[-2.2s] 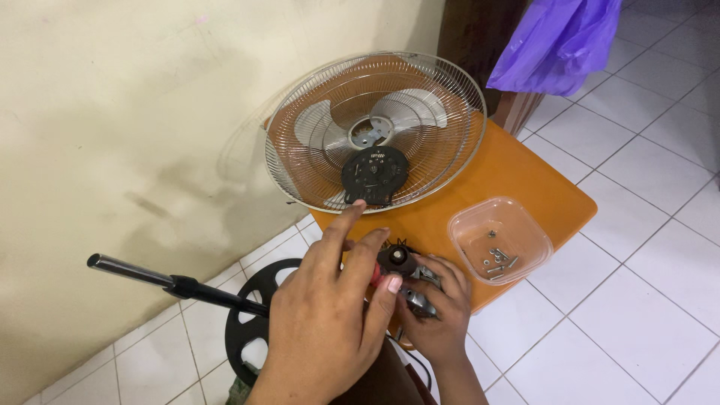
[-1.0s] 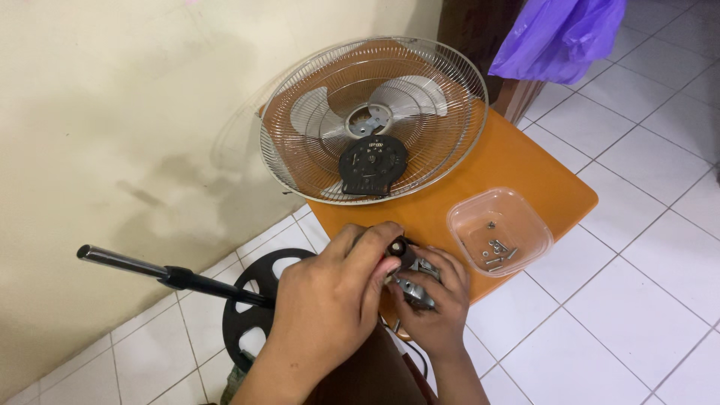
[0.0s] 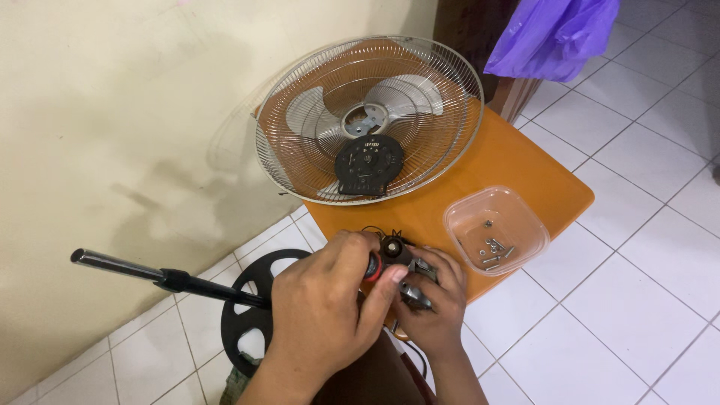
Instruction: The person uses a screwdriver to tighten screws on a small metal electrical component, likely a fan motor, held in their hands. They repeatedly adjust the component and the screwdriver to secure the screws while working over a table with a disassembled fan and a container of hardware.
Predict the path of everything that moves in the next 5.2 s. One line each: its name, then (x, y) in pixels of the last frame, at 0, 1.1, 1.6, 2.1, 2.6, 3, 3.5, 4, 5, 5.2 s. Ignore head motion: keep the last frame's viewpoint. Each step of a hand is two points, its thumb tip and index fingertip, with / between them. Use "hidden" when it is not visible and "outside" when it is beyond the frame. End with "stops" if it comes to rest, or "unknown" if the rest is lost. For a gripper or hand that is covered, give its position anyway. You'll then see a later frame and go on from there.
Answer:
red and black screwdriver: (372, 268) (363, 282) (360, 287) (357, 286) (384, 287) (446, 267) (469, 236) (463, 229) (466, 248) (463, 270)
small metal screw: hidden hidden hidden hidden hidden (480, 267) (499, 251) (492, 245) (497, 247) (496, 251)
left hand: (402, 269)/(373, 249) (381, 282)/(360, 258) (378, 284)/(357, 261) (378, 285)/(356, 261) (395, 286)/(373, 258) (446, 270)/(426, 239) (478, 239)/(455, 210) (478, 235)/(453, 208) (471, 256)/(453, 234) (460, 290)/(454, 263)
right hand: (389, 282)/(401, 272) (392, 286)/(396, 273) (391, 286)/(396, 273) (397, 283)/(402, 273) (421, 283)/(426, 271) (475, 269)/(480, 259) (493, 252)/(496, 244) (491, 249)/(496, 239) (498, 251)/(495, 242) (498, 253)/(495, 247)

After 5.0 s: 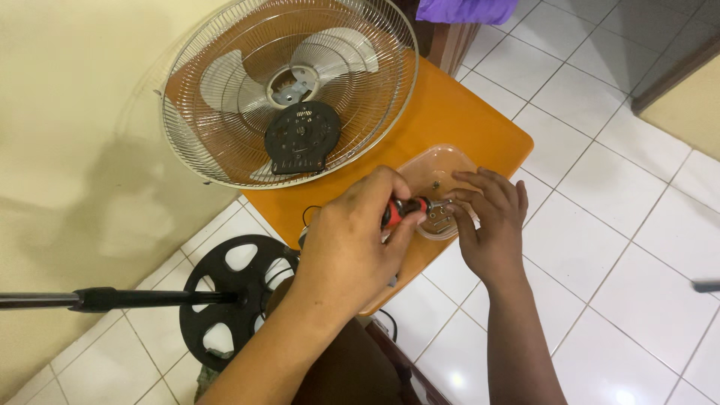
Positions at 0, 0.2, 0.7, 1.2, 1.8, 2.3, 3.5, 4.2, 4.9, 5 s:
red and black screwdriver: (414, 208) (414, 232) (410, 275) (414, 275) (395, 292) (299, 307) (328, 194) hidden hidden hidden
metal fan motor: (351, 246) (351, 246) (351, 246) (351, 246) (351, 246) (337, 248) (358, 233) (358, 235) (362, 246) (362, 246)
small metal screw: (449, 202) (449, 206) (438, 218) (444, 208) (428, 198) (415, 190) stops
left hand: (421, 216)/(399, 195) (413, 253)/(404, 227) (406, 310)/(411, 243) (417, 297)/(414, 248) (398, 312)/(397, 259) (303, 325)/(303, 273) (286, 221)/(335, 195) (322, 201)/(333, 206) (319, 216)/(329, 203) (327, 215)/(334, 202)
right hand: (452, 206)/(448, 198) (452, 208)/(448, 202) (442, 224)/(436, 211) (451, 210)/(446, 197) (427, 207)/(427, 186) (346, 267)/(351, 215) (343, 250)/(378, 216) (338, 259)/(372, 215) (344, 267)/(374, 225) (343, 267)/(374, 224)

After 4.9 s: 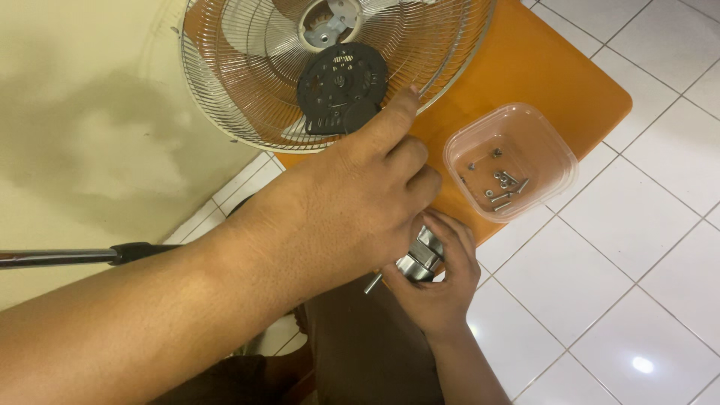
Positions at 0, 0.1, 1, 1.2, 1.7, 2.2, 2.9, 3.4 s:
red and black screwdriver: hidden hidden hidden hidden (405, 190) hidden hidden (430, 192)
left hand: (363, 208)/(375, 191) (373, 207)/(382, 191) (407, 219)/(437, 195) (401, 196)/(445, 161) (397, 195)/(391, 146) (438, 204)/(409, 175) (440, 198)/(411, 164) (455, 207)/(459, 170)

